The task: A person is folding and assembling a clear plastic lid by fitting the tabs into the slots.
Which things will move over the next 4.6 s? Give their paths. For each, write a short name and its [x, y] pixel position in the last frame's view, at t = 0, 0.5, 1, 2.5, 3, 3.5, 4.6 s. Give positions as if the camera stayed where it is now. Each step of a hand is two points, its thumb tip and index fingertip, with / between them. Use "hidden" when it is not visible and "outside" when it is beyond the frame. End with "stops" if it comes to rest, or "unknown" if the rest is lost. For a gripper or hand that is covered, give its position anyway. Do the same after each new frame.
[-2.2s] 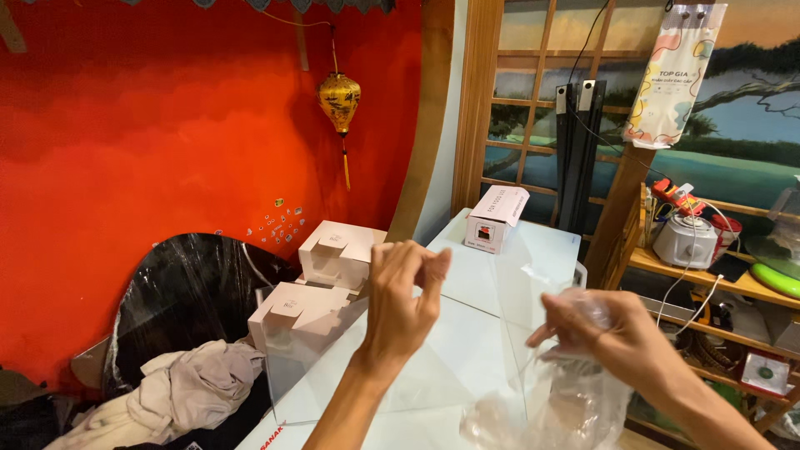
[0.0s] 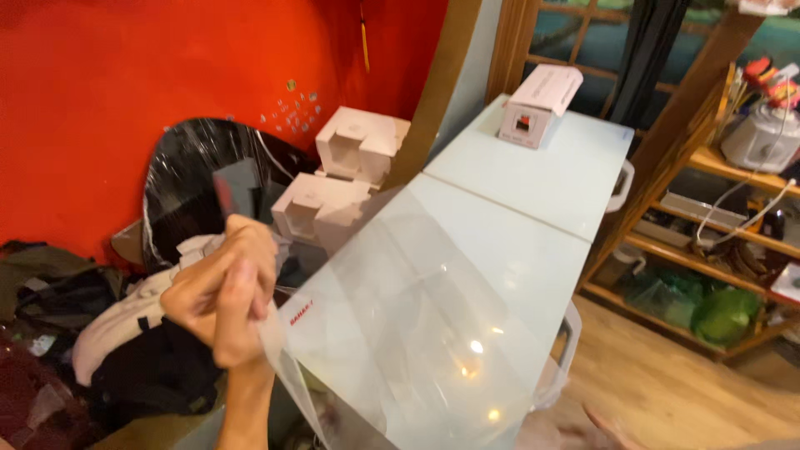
clear plastic lid sheet: [394, 344] [372, 383] [444, 344] [423, 328] [458, 330] stops
thin crinkled protective film: hidden [548, 443] [602, 426] hidden hidden outside outside
left hand: [255, 262]/[261, 317] [210, 371]/[198, 429] [315, 338]/[321, 357] [299, 373]/[315, 350] outside/[488, 410] outside outside

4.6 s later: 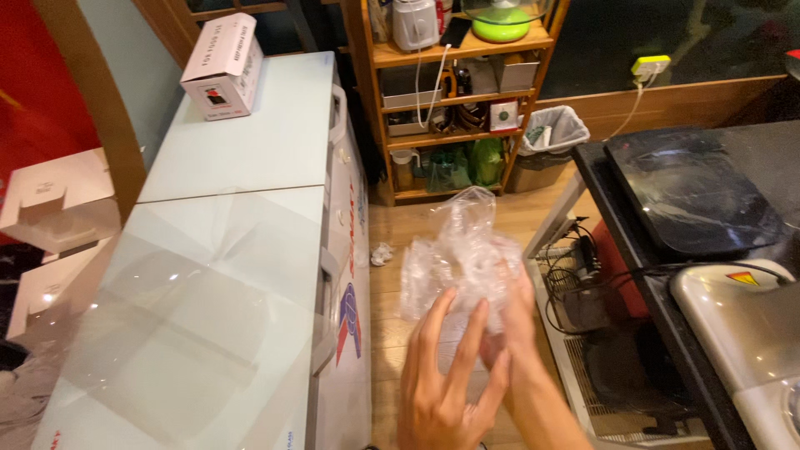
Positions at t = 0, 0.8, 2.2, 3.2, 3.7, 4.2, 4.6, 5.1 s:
clear plastic lid sheet: [194, 344] [194, 344] [194, 344] [194, 344] [194, 344] [194, 344] [216, 320] [186, 346]
thin crinkled protective film: [462, 262] [423, 299] [445, 301] [466, 243] [338, 266] [338, 266] [338, 266] hidden
left hand: [505, 344]/[481, 299] [417, 263]/[424, 254] [464, 269]/[467, 269] outside outside outside outside outside
right hand: [479, 264]/[477, 248] [402, 323]/[432, 261] [465, 273]/[430, 273] [507, 243]/[483, 243] unknown

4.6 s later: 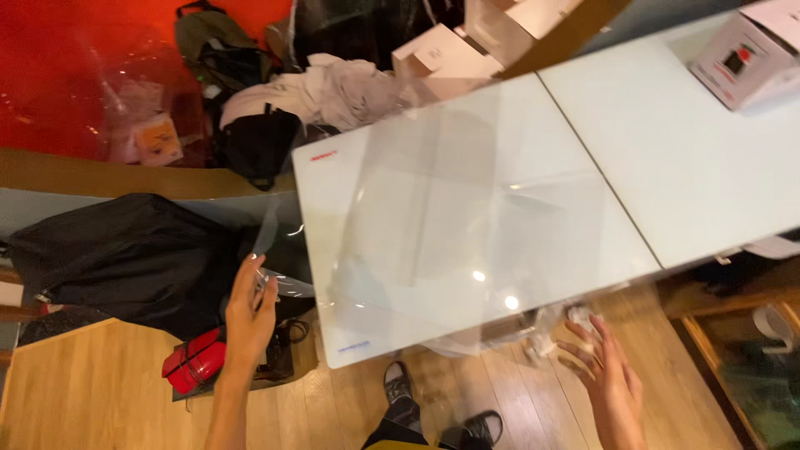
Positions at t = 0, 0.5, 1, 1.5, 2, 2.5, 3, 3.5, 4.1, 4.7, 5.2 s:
clear plastic lid sheet: [438, 238] [415, 220] [436, 219] [445, 232] [425, 228] [417, 227] [401, 229] [412, 233] [435, 210] [434, 201] [425, 204]
left hand: [273, 283]/[264, 259] [255, 293]/[242, 264] [284, 293]/[279, 294] [285, 288]/[284, 287] [278, 285]/[288, 287] [260, 292]/[269, 299] [239, 300]/[247, 307] [247, 320]/[247, 316] [330, 275]/[333, 274] [349, 262]/[347, 266] [364, 285]/[365, 296]
right hand: [606, 340]/[589, 317] [543, 272]/[542, 261] [545, 260]/[543, 251] [592, 282]/[577, 285] [529, 371]/[545, 313] [441, 430]/[438, 358] [430, 384]/[394, 355] [428, 261]/[408, 256] [425, 239]/[406, 235] [392, 252]/[385, 228] [382, 275]/[374, 316]

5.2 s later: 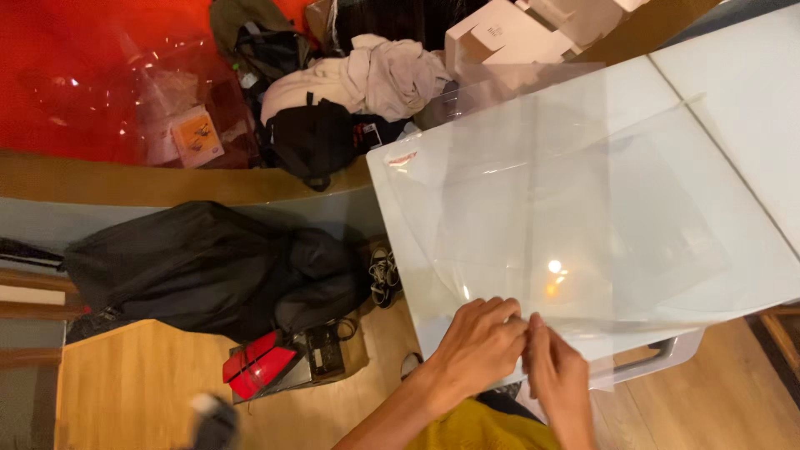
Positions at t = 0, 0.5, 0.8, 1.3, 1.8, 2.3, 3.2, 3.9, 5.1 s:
clear plastic lid sheet: [550, 225] [533, 228] [547, 227] [547, 221] [547, 222] [553, 219] [539, 213] stops
left hand: [511, 332]/[513, 345] [526, 334]/[501, 361] [536, 337]/[490, 329] [512, 322]/[528, 328] [513, 327]/[535, 338] [514, 329]/[533, 337] [507, 309]/[523, 319] [503, 307]/[521, 306] [506, 322]/[521, 313]
right hand: [536, 322]/[530, 370] [541, 354]/[520, 370] [539, 369]/[514, 377] [531, 374]/[509, 373] [532, 382]/[508, 382] [533, 374]/[511, 363] [519, 349]/[504, 346] [518, 336]/[501, 334] [511, 331]/[496, 335]

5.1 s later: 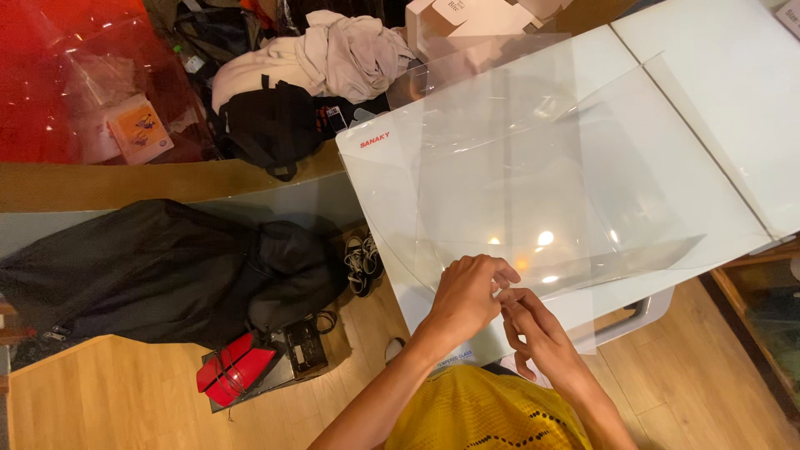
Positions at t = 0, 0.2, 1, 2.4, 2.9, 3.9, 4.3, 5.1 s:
left hand: [502, 295]/[515, 285] [498, 295]/[515, 285] [501, 298]/[514, 283] [489, 308]/[511, 312] [497, 300]/[514, 302] [482, 311]/[494, 322] [497, 289]/[511, 295] [498, 301]/[507, 310]
right hand: [508, 303]/[493, 308] [507, 305]/[498, 313] [515, 301]/[505, 318] [515, 294]/[505, 317] [515, 292]/[508, 317] [513, 308]/[505, 315] [521, 294]/[502, 305] [529, 315]/[518, 310]

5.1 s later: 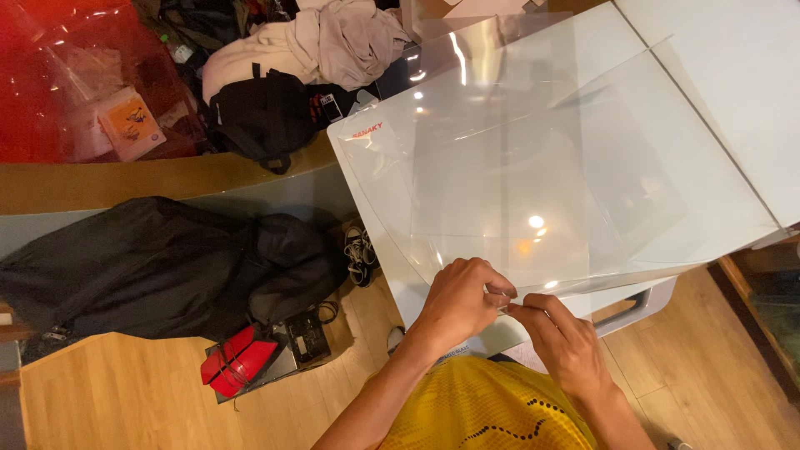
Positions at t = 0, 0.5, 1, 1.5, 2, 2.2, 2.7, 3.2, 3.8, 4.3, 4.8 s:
clear plastic lid sheet: [531, 172] [529, 174] [524, 171] [520, 175] [522, 176] [523, 177] [522, 176] [525, 176] [530, 174] [538, 199] [537, 192]
left hand: [494, 297]/[504, 307] [493, 293]/[483, 308] [487, 291]/[496, 299] [491, 289]/[502, 301] [489, 290]/[506, 303] [487, 293]/[511, 299] [478, 290]/[497, 318] [493, 296]/[497, 320] [493, 293]/[512, 282] [460, 311]/[498, 312] [411, 274]/[458, 255]
right hand: [526, 311]/[515, 306] [537, 304]/[510, 301] [523, 291]/[502, 290] [501, 304]/[500, 305] [506, 298]/[504, 310] [507, 297]/[503, 310] [506, 297]/[499, 304] [509, 292]/[503, 301] [542, 285]/[548, 292] [727, 315]/[721, 317] [691, 290]/[703, 260]

